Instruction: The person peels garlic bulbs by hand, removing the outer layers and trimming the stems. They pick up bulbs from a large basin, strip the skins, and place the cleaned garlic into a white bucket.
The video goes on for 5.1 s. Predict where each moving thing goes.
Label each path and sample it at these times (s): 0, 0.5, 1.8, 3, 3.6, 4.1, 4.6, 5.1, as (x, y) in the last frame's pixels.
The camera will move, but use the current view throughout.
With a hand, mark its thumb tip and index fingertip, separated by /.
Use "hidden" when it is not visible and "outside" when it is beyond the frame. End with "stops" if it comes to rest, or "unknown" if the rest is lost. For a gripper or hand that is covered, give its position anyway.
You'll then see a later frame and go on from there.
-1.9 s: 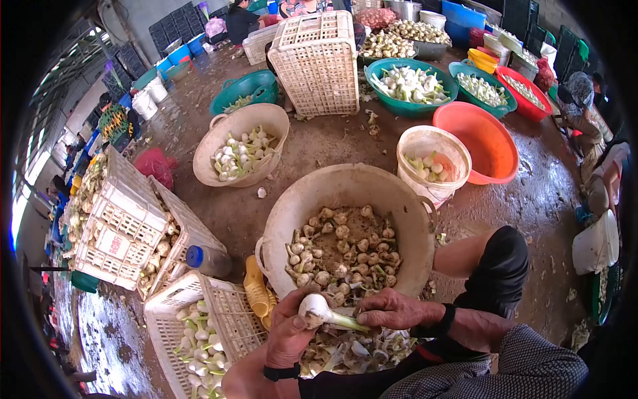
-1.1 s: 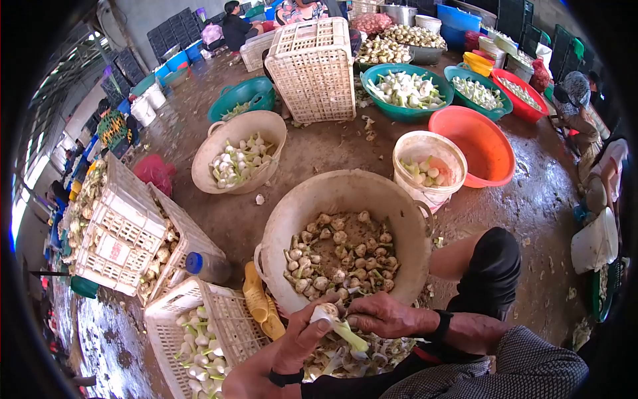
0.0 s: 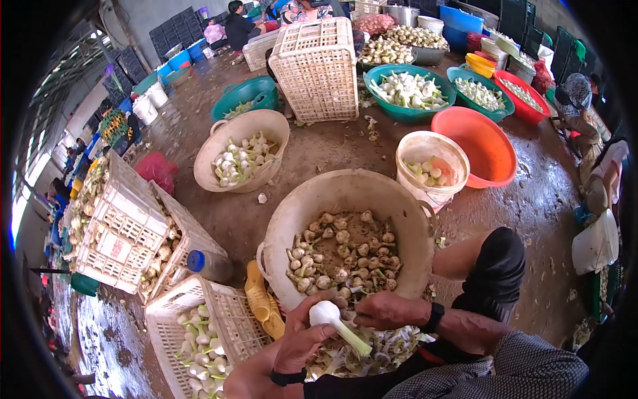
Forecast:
small paring knife: (361, 315) hidden (352, 337) hidden (350, 335) (335, 305) hidden hidden
left hand: (332, 328)/(331, 294) (339, 313)/(328, 288) (298, 308)/(323, 301) (349, 329)/(337, 294) (163, 341)/(178, 307) (235, 315)/(242, 293) (258, 309)/(265, 293) (292, 303)/(301, 290)
right hand: (361, 324)/(367, 317) (358, 329)/(349, 312) (372, 355)/(370, 350) (350, 339)/(345, 330) (357, 344)/(359, 338) (342, 305)/(343, 303) (320, 290)/(324, 280) (339, 294)/(338, 279)

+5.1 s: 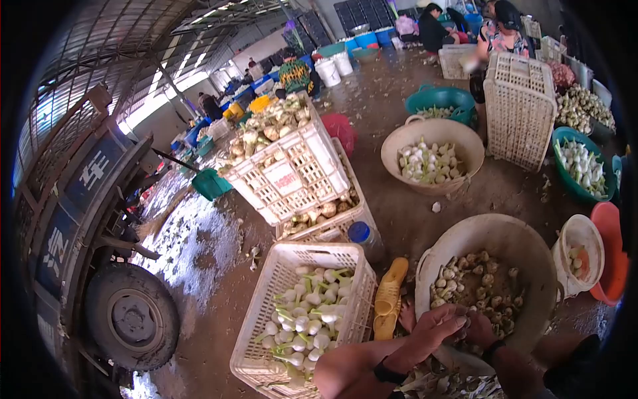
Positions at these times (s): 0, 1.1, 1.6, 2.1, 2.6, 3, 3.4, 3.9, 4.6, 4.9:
garlic bulb with green stem: hidden (484, 346) (485, 342) (483, 341) (478, 344) (479, 347) (478, 346) (474, 347) stops
left hand: (462, 320)/(468, 312) (477, 357)/(486, 334) (482, 349)/(485, 332) (482, 348)/(483, 330) (477, 354)/(482, 334) (478, 355)/(482, 336) (477, 353)/(478, 338) (476, 354)/(481, 339) (477, 346)/(484, 334) (474, 342)/(482, 332)
right hand: (460, 329)/(467, 316) (497, 342)/(480, 359) (501, 341)/(482, 359) (495, 345)/(488, 349) (486, 351)/(484, 347) (487, 351)/(484, 347) (488, 352)/(484, 348) (479, 354)/(478, 352) (471, 362)/(470, 359) (472, 362)/(472, 360)

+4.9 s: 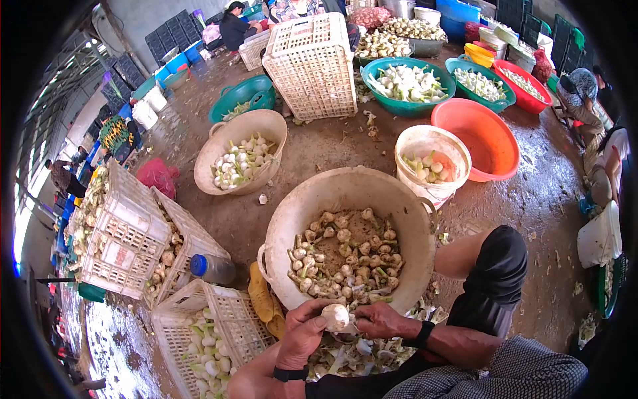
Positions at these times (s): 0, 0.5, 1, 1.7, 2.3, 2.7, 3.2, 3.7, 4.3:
garlic bulb with green stem: (336, 317) (329, 320) (341, 320) (343, 336) (343, 331) (343, 313) (343, 316) (347, 322) (333, 319)
left hand: (324, 318)/(331, 302) (308, 318)/(323, 303) (327, 315)/(340, 303) (324, 326)/(347, 317) (326, 322)/(344, 313) (335, 316)/(340, 298) (342, 317)/(346, 303) (339, 318)/(348, 301) (330, 334)/(330, 299)
right hand: (358, 325)/(359, 321) (355, 310)/(352, 316) (358, 326)/(357, 327) (365, 342)/(366, 351) (361, 333)/(369, 343) (363, 318)/(365, 318) (359, 325)/(357, 316) (369, 296)/(374, 291) (359, 317)/(362, 331)

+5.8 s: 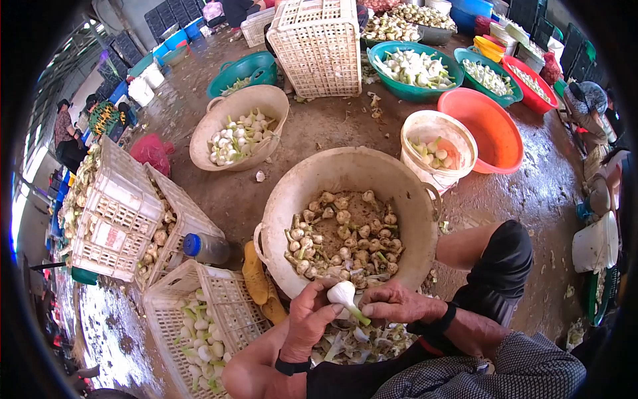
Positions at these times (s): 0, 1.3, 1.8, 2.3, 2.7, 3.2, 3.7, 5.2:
left hand: (339, 306)/(336, 281) (354, 308)/(350, 286) (356, 308)/(350, 286) (354, 307)/(347, 285) (348, 310)/(348, 287) (339, 316)/(337, 292) (354, 315)/(345, 282) (210, 296)/(238, 278)
right hand: (365, 308)/(368, 319) (369, 294)/(366, 292) (368, 298)/(365, 290) (368, 292)/(367, 295) (376, 278)/(374, 282) (363, 314)/(369, 319) (364, 314)/(360, 311) (353, 275)/(358, 281)

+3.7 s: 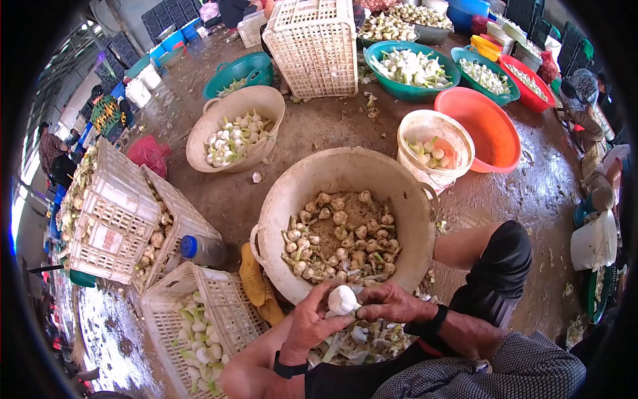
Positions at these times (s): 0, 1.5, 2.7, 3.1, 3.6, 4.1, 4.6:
garlic bulb with green stem: hidden hidden hidden (343, 275) (330, 296) (335, 297) (342, 301)
left hand: (351, 316)/(342, 283) (205, 299)/(233, 280) (245, 296)/(268, 280) (326, 303)/(319, 281) (331, 301)/(323, 281) (339, 305)/(327, 286) (348, 308)/(338, 288)
right hand: (361, 316)/(357, 313) (349, 276)/(355, 282) (357, 294)/(358, 285) (349, 262)/(350, 279) (350, 302)/(351, 313) (352, 295)/(348, 296) (361, 298)/(362, 296)

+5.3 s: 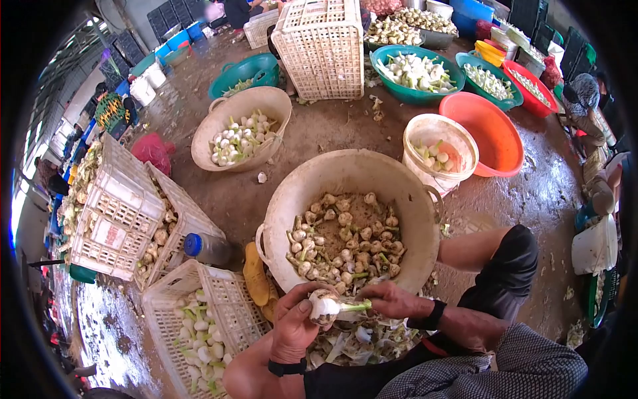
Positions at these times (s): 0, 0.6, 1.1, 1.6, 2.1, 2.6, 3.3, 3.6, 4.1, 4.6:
garlic bulb with green stem: (327, 306) (342, 311) (346, 303) (347, 301) (348, 304) (352, 303) (349, 303) (347, 302) (328, 303) (320, 305)
left hand: (304, 302)/(322, 283) (322, 299)/(342, 289) (351, 309)/(348, 285) (350, 308)/(348, 288) (355, 307)/(351, 299) (357, 307)/(353, 300) (355, 309)/(351, 286) (356, 314)/(348, 277) (336, 317)/(332, 278) (310, 313)/(332, 288)
right hand: (365, 306)/(361, 306) (366, 310)/(364, 314) (365, 306)/(363, 307) (363, 297)/(364, 294) (365, 300)/(361, 296) (364, 293)/(362, 290) (357, 298)/(356, 295) (367, 283)/(359, 285) (374, 324)/(374, 321) (368, 297)/(361, 299)

